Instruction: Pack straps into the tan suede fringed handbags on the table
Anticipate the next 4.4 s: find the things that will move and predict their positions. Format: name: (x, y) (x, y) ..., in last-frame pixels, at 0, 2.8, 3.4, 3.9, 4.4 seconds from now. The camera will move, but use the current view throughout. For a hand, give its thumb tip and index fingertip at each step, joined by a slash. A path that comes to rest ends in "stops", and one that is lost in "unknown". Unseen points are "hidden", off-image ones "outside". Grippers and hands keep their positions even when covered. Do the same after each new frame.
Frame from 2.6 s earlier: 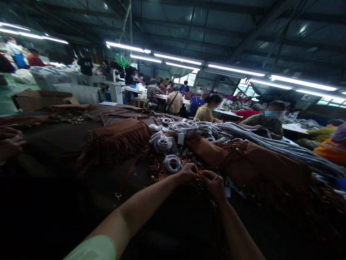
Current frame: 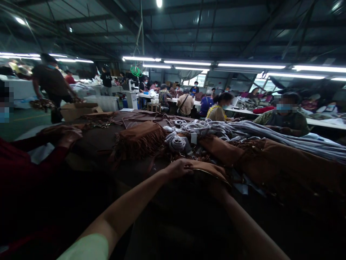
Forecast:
tan suede fringed handbag: (139, 134) (141, 133) (190, 171) (200, 177) (208, 176)
left hand: (191, 170)/(192, 166) (133, 121)/(131, 121) (194, 167)/(192, 175) (230, 207)/(226, 212) (177, 181)/(173, 181)
right hand: (207, 177)/(203, 173) (224, 183)/(220, 177) (206, 175)/(206, 172) (222, 184)/(218, 182) (232, 185)/(231, 185)

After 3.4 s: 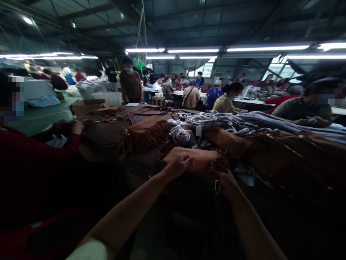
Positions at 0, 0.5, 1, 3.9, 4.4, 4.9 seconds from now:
tan suede fringed handbag: (194, 162) (207, 169) (216, 168) (210, 157) stops
left hand: (198, 158)/(195, 166) (233, 197)/(229, 202) (181, 171)/(177, 172) unknown
right hand: (210, 166)/(210, 163) (226, 175)/(222, 173) (237, 176)/(236, 177) (232, 172)/(225, 166) (230, 171)/(224, 166) (230, 169)/(225, 163)

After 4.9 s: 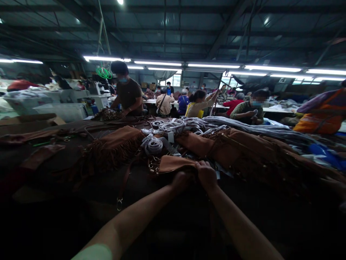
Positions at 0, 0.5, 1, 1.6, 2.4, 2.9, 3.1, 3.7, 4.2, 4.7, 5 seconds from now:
right hand: (198, 169)/(194, 164) (196, 178)/(189, 174) (234, 182)/(231, 179) (269, 197)/(270, 202) (220, 174)/(218, 175) (218, 172)/(217, 169) (202, 163)/(200, 163) (197, 176)/(196, 177) (197, 181)/(195, 184) (197, 181)/(196, 177) (197, 171)/(195, 173)

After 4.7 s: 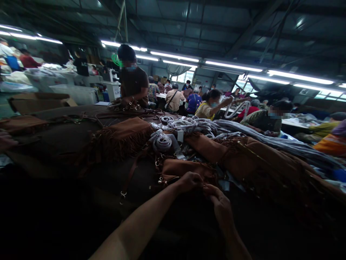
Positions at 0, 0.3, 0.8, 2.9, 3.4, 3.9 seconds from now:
loosely bundled white-wrapped strap: (157, 136) (157, 136) (157, 136) (160, 136) (160, 127) (165, 125)
left hand: (205, 186)/(204, 185) (202, 180)/(202, 180) (197, 169)/(197, 169) (164, 144)/(165, 142) (163, 133)/(163, 132) (164, 128)/(163, 129)
right hand: (209, 191)/(206, 185) (211, 179)/(207, 181) (202, 178)/(201, 178) (202, 182)/(201, 182) stops

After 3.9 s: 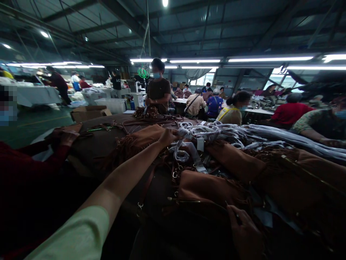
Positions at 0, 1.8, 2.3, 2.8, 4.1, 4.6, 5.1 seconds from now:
coiled white-wrapped strap: (182, 155) (182, 155) (182, 155) (185, 156) (190, 182) (195, 184) (194, 184)
loosely bundled white-wrapped strap: (183, 134) (204, 132) (204, 132) (204, 132) hidden hidden hidden

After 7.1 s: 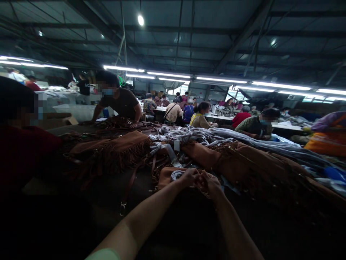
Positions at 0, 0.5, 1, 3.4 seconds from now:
tan suede fringed handbag: (185, 179) (184, 179) (183, 179) (191, 187)
coiled white-wrapped strap: (177, 176) (177, 176) (177, 177) (171, 215)
left hand: (198, 175)/(198, 176) (199, 179)/(199, 179) (201, 183)/(198, 179) (181, 177)/(180, 180)
right hand: (202, 172)/(200, 177) (205, 172)/(206, 171) (199, 182)/(199, 180) (181, 222)/(174, 216)

